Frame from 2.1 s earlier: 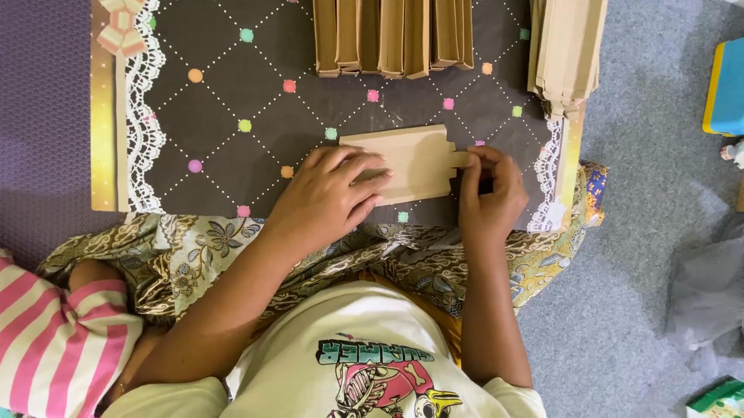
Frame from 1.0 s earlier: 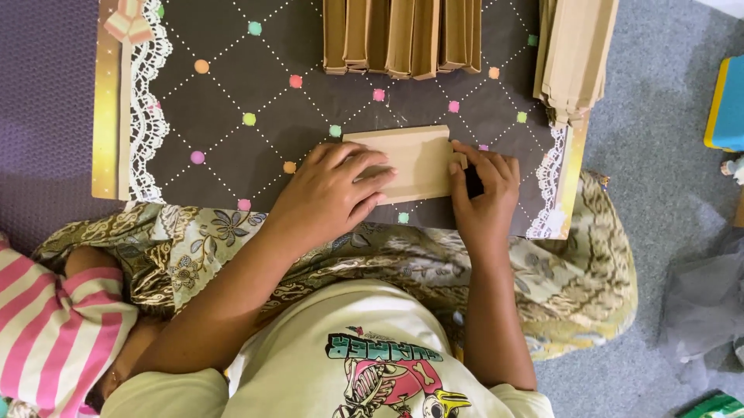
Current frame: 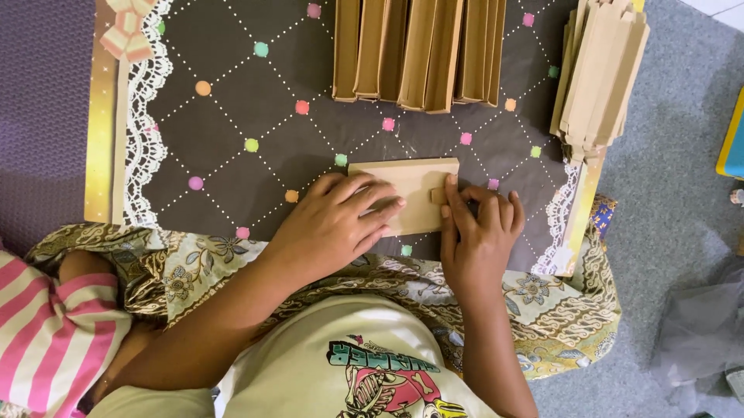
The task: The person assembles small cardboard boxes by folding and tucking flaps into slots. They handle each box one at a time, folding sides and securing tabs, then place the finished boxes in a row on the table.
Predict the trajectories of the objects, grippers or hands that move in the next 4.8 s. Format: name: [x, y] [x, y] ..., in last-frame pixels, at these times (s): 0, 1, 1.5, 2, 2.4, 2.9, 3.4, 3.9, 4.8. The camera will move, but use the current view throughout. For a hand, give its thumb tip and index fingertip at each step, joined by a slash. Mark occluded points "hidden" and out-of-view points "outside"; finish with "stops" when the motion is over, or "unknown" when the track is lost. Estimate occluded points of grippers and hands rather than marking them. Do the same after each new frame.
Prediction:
small brown cardboard box: [403, 197] [404, 184] stops
left hand: [386, 230]/[395, 208] [376, 216]/[403, 193] [376, 216]/[402, 193] [376, 216]/[402, 193] [376, 216]/[402, 193] [378, 216]/[402, 193] [341, 193]/[352, 149] [361, 223]/[349, 169] [410, 242]/[375, 168]
right hand: [449, 206]/[450, 179] [447, 202]/[463, 195] [445, 200]/[469, 165] [437, 206]/[439, 175] [454, 201]/[469, 174] [453, 202]/[453, 178] [449, 200]/[470, 178] [450, 201]/[447, 173] [451, 202]/[448, 175]

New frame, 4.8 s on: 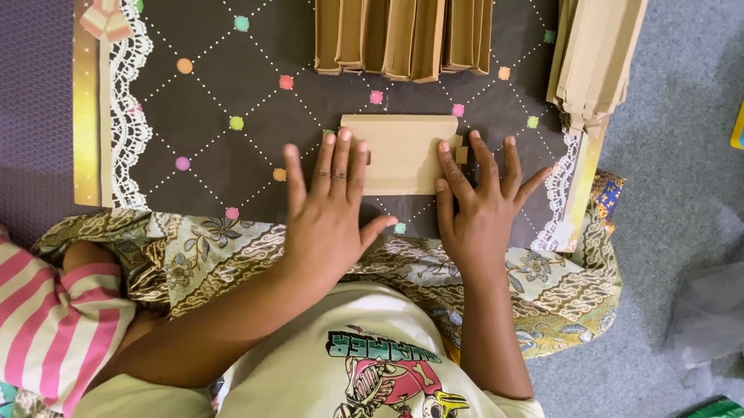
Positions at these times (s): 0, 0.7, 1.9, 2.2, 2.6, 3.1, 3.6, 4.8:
left hand: [401, 218]/[363, 142] [383, 213]/[351, 139] [364, 209]/[358, 152] [363, 208]/[361, 153] [362, 208]/[339, 144] [365, 172]/[341, 152] [375, 191]/[387, 180] [359, 155]/[341, 154]
right hand: [443, 175]/[439, 148] [444, 175]/[440, 146] [443, 175]/[440, 146] [443, 175]/[441, 146] [442, 177]/[441, 146] [442, 176]/[443, 159] [416, 192]/[398, 177] [431, 161]/[460, 158]

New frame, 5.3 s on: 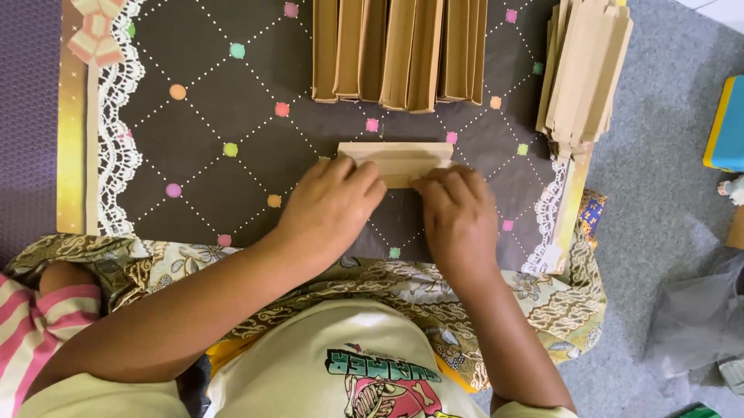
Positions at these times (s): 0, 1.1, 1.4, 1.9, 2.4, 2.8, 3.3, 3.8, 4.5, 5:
small brown cardboard box: [395, 165] [397, 184] [393, 192] [390, 192] [394, 195] [395, 198] [395, 206] [392, 219] [427, 181] [407, 185]
left hand: [373, 196]/[373, 192] [367, 195]/[384, 157] [364, 203]/[380, 181] [350, 206]/[352, 171] [365, 196]/[374, 181] [364, 206]/[371, 205] [361, 193]/[377, 190] [368, 237]/[383, 220] [373, 207]/[386, 190] [394, 173]/[396, 148]
right hand: [419, 185]/[416, 188] [401, 215]/[413, 178] [374, 222]/[396, 174] [430, 198]/[431, 151] [423, 197]/[422, 189] [422, 207]/[407, 195] [418, 201]/[418, 188] [421, 229]/[412, 215] [452, 180]/[526, 135] [425, 179]/[447, 141]

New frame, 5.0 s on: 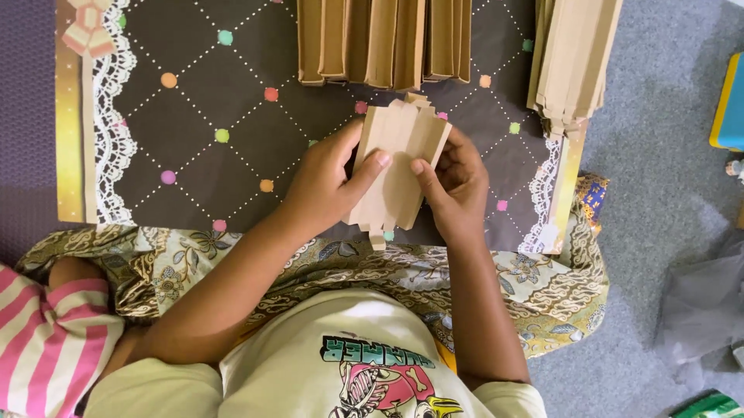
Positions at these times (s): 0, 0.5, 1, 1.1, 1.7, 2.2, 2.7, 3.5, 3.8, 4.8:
small brown cardboard box: [396, 166] [395, 166] [407, 170] [404, 169] [373, 169] [366, 174] [370, 177] [371, 187] stops
left hand: [382, 152]/[385, 128] [370, 138]/[375, 155] [391, 162]/[400, 140] [394, 164]/[399, 134] [366, 154]/[376, 109] [363, 149]/[389, 112] [372, 155]/[399, 116] [383, 167]/[408, 142] [382, 169]/[411, 143] [391, 179]/[399, 159]
right hand: [415, 160]/[436, 121] [429, 157]/[439, 115] [433, 157]/[445, 112] [431, 157]/[445, 113] [406, 174]/[419, 150] [395, 187]/[394, 157] [401, 163]/[390, 151] [422, 155]/[430, 123] [421, 156]/[423, 129] [417, 163]/[417, 159]

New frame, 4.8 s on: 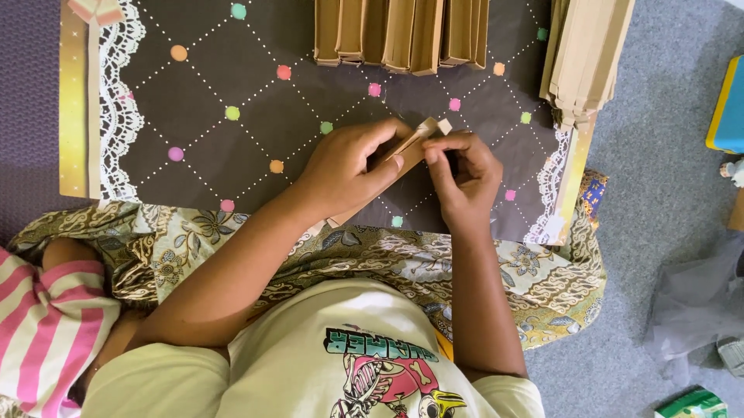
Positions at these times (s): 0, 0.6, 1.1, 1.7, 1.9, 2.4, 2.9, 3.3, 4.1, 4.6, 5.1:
small brown cardboard box: [385, 174] [387, 186] [397, 199] [405, 203] [408, 202] [410, 195] [404, 204] [381, 204] [482, 152] [405, 194] [405, 195]
left hand: [405, 162]/[414, 143] [400, 153]/[411, 127] [401, 149]/[402, 141] [399, 140]/[411, 142] [397, 147]/[418, 126] [397, 140]/[408, 118] [413, 154]/[415, 139] [402, 132]/[413, 123] [411, 177]/[433, 132] [411, 158]/[412, 127] [411, 152]/[417, 133]
right hand: [430, 148]/[430, 144] [432, 147]/[457, 104] [429, 146]/[428, 135] [426, 146]/[418, 151] [429, 147]/[421, 145] [411, 158]/[415, 138] [421, 149]/[418, 147] [394, 172]/[409, 139] [522, 130]/[555, 119] [430, 159]/[419, 144] [437, 144]/[435, 129]

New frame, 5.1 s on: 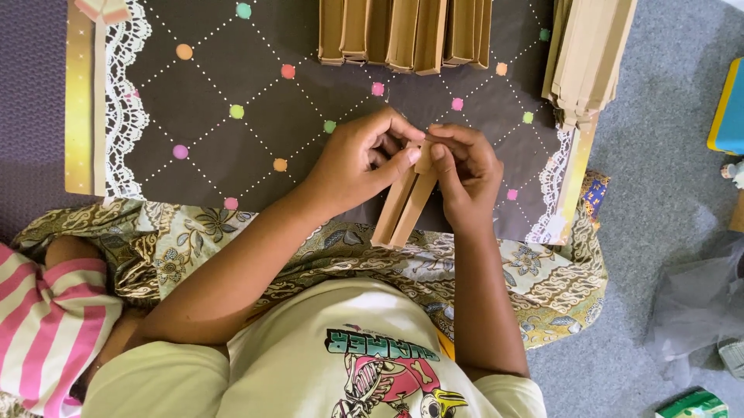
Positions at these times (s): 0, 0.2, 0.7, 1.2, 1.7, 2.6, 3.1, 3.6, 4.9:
small brown cardboard box: [408, 194] [407, 195] [406, 195] [413, 205] [407, 194] [397, 128] [350, 105] [351, 107] [408, 140]
left hand: [414, 151]/[420, 133] [407, 143]/[411, 133] [400, 136]/[405, 125] [419, 167]/[423, 140] [428, 162]/[428, 107] [392, 132]/[382, 106] [349, 100]/[313, 51] [353, 106]/[321, 60] [405, 136]/[412, 88]
right hand: [440, 143]/[438, 128] [433, 147]/[430, 119] [408, 161]/[417, 137] [429, 143]/[422, 160] [431, 149]/[435, 133] [434, 161]/[453, 117] [424, 157]/[417, 135] [422, 147]/[426, 155] [408, 159]/[409, 129]

